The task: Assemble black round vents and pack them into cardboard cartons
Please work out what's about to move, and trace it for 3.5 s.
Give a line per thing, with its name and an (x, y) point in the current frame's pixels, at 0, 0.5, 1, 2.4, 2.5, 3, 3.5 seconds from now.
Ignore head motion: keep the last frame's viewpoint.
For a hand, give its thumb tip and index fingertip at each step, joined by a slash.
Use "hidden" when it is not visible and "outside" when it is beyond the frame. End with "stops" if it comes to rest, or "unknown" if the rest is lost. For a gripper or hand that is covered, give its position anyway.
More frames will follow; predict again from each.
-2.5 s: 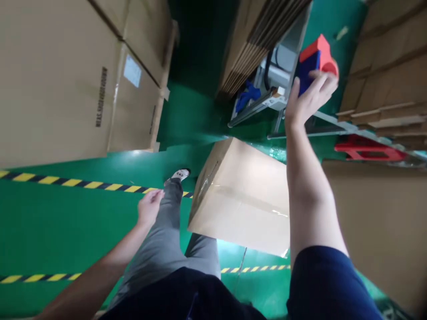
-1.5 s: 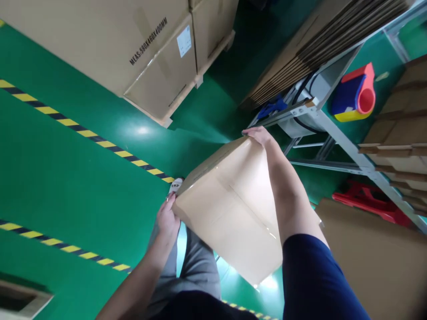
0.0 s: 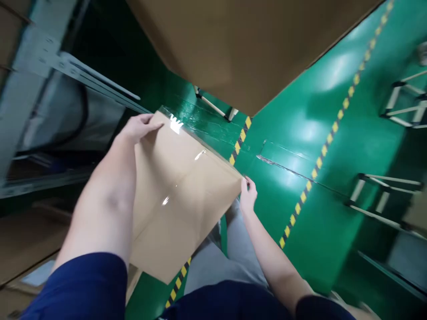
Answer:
brown cardboard carton: (179, 196) (184, 181) (183, 180) (197, 229) (193, 248) (215, 237) (177, 189)
left hand: (165, 124)/(159, 118) (169, 116)/(164, 115) unknown
right hand: (244, 179)/(245, 178) (241, 173)/(235, 172) (223, 160)/(218, 157) (213, 157)/(218, 163) (233, 180)/(240, 182) (351, 197)/(329, 189) (250, 191)/(243, 188)

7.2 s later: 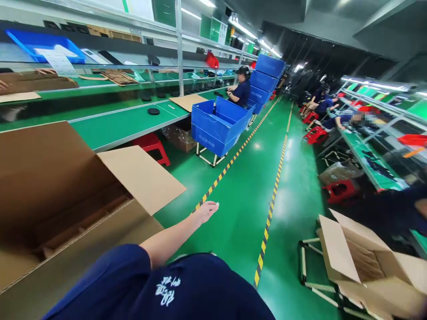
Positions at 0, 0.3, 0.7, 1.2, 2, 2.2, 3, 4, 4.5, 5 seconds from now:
red and blue tape dispenser: hidden (261, 185) (228, 128) (226, 98) hidden hidden hidden hidden hidden hidden
left hand: (217, 207)/(213, 204) (199, 175)/(195, 174) (186, 145)/(184, 147) (186, 132)/(186, 133) unknown

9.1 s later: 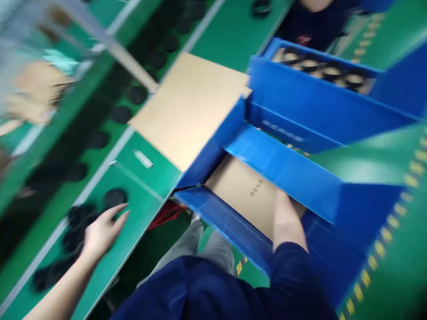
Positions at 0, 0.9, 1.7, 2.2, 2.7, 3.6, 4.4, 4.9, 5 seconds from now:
blue plastic crate with flaps: (267, 191) (267, 191) (267, 191) (267, 191) (267, 198) hidden hidden (219, 232) (231, 243)
printed cardboard separator sheet: (248, 191) (248, 191) (248, 191) (248, 191) (264, 196) outside (197, 98) (203, 104) (206, 111)
black plastic vent ring: hidden (115, 212) (95, 235) stops

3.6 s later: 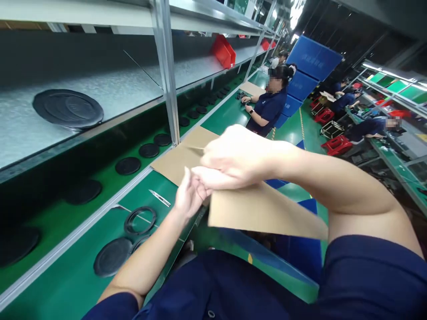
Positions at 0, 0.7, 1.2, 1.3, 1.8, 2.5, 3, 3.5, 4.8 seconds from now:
blue plastic crate with flaps: (280, 240) (280, 240) (284, 206) (290, 207) (276, 216) (253, 231) (187, 296) stops
printed cardboard separator sheet: (257, 206) (202, 151) (206, 155) (207, 160) stops
black round louvred vent cover: (112, 256) (112, 256) (112, 256) (112, 256) (112, 256) (112, 256) (112, 256) (112, 268) outside
right hand: (190, 170)/(224, 172) (236, 196)/(233, 196) (254, 239)/(247, 239) (254, 233)/(248, 235) (244, 272)/(242, 243) (246, 256)/(248, 252) (179, 272)/(189, 271) (111, 271)/(110, 253) outside

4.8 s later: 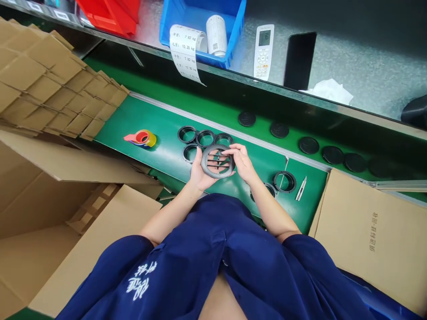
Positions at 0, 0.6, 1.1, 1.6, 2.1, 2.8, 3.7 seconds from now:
black round louvred vent cover: (218, 161) (204, 157) (218, 137) (236, 145) stops
black round louvred vent cover: (247, 118) (247, 118) (247, 118) (247, 118) (233, 129) (206, 151) (203, 161)
black plastic vent ring: (223, 140) (223, 140) (223, 140) (236, 147) (240, 148) stops
black plastic vent ring: (214, 153) (214, 153) (214, 153) (214, 153) (214, 153) (203, 151) (200, 163)
left hand: (199, 146)/(220, 151) (187, 146)/(208, 147) (190, 147)/(199, 151) (193, 160)/(195, 160) (198, 150)/(199, 151) (183, 134)/(200, 133) (183, 148)/(204, 151)

